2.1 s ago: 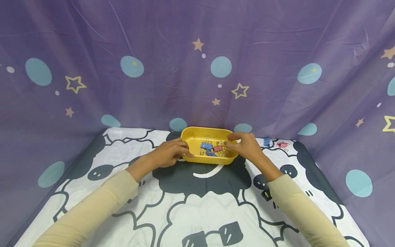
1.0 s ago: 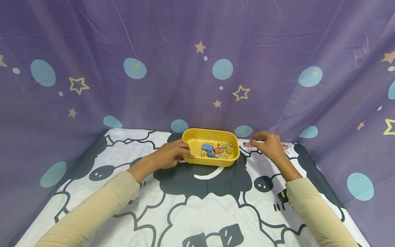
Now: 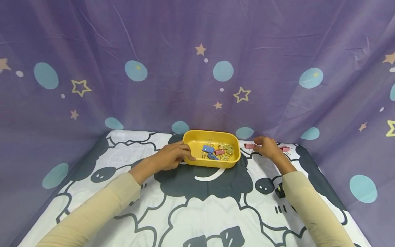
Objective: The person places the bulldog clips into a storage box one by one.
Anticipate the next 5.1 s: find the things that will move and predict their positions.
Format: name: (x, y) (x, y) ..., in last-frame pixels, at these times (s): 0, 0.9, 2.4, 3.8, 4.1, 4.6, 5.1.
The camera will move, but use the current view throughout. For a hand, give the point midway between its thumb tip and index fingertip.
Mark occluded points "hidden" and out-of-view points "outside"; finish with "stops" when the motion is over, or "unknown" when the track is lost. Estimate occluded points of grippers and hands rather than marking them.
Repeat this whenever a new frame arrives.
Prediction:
pink bulldog clip: (249, 146) (251, 147) (253, 145) (238, 137) (231, 137) (221, 138) (214, 138)
right hand: (249, 145) (250, 150) (250, 149) (236, 140) (229, 141) (219, 141) (213, 140)

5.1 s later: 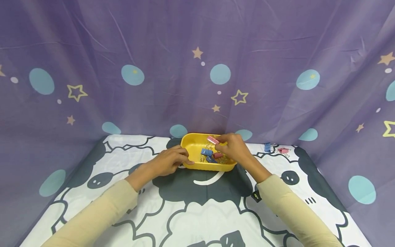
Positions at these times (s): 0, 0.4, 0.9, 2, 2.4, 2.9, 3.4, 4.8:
pink bulldog clip: (212, 141) (207, 140) (201, 142) (193, 157) stops
right hand: (211, 143) (204, 144) (199, 147) (196, 145) (202, 143) (211, 141) (220, 139) (247, 141)

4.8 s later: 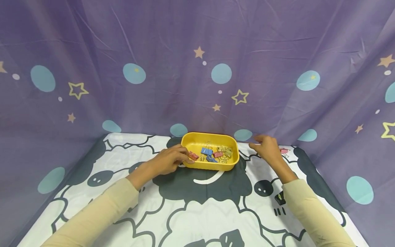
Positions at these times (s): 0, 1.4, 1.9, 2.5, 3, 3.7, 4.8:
right hand: (247, 141) (261, 148) (263, 150) (264, 150) (264, 147) (266, 150) (262, 148)

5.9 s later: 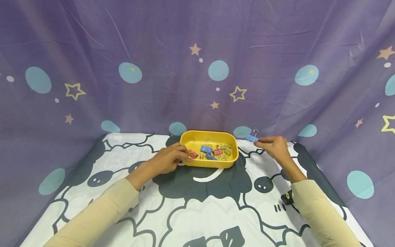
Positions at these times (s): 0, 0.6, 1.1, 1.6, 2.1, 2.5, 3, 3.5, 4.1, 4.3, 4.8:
blue bulldog clip: (252, 138) (242, 136) (231, 136) (221, 134) (210, 132) (203, 131) (199, 132) (202, 152) stops
right hand: (252, 141) (243, 140) (232, 140) (221, 139) (210, 136) (202, 135) (198, 135) (195, 136) (205, 135) (209, 134) (225, 130)

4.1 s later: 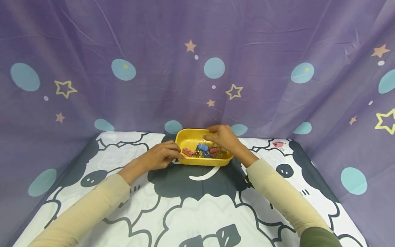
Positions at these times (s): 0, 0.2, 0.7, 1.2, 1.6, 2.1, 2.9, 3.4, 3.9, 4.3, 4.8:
pink bulldog clip: (278, 145) (278, 145) (278, 145) (278, 145) (278, 145) (278, 145) (278, 145) (276, 145) (276, 146) (274, 142) (266, 138)
right hand: (201, 134) (205, 132) (221, 128) (242, 129) (262, 130) (284, 138) (276, 144) (274, 147) (274, 147) (271, 143) (263, 140)

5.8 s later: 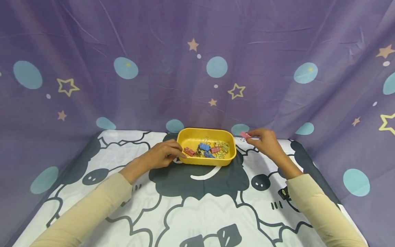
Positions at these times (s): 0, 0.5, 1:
pink bulldog clip: (245, 135) (234, 141) (229, 146)
right hand: (242, 137) (231, 142) (227, 147)

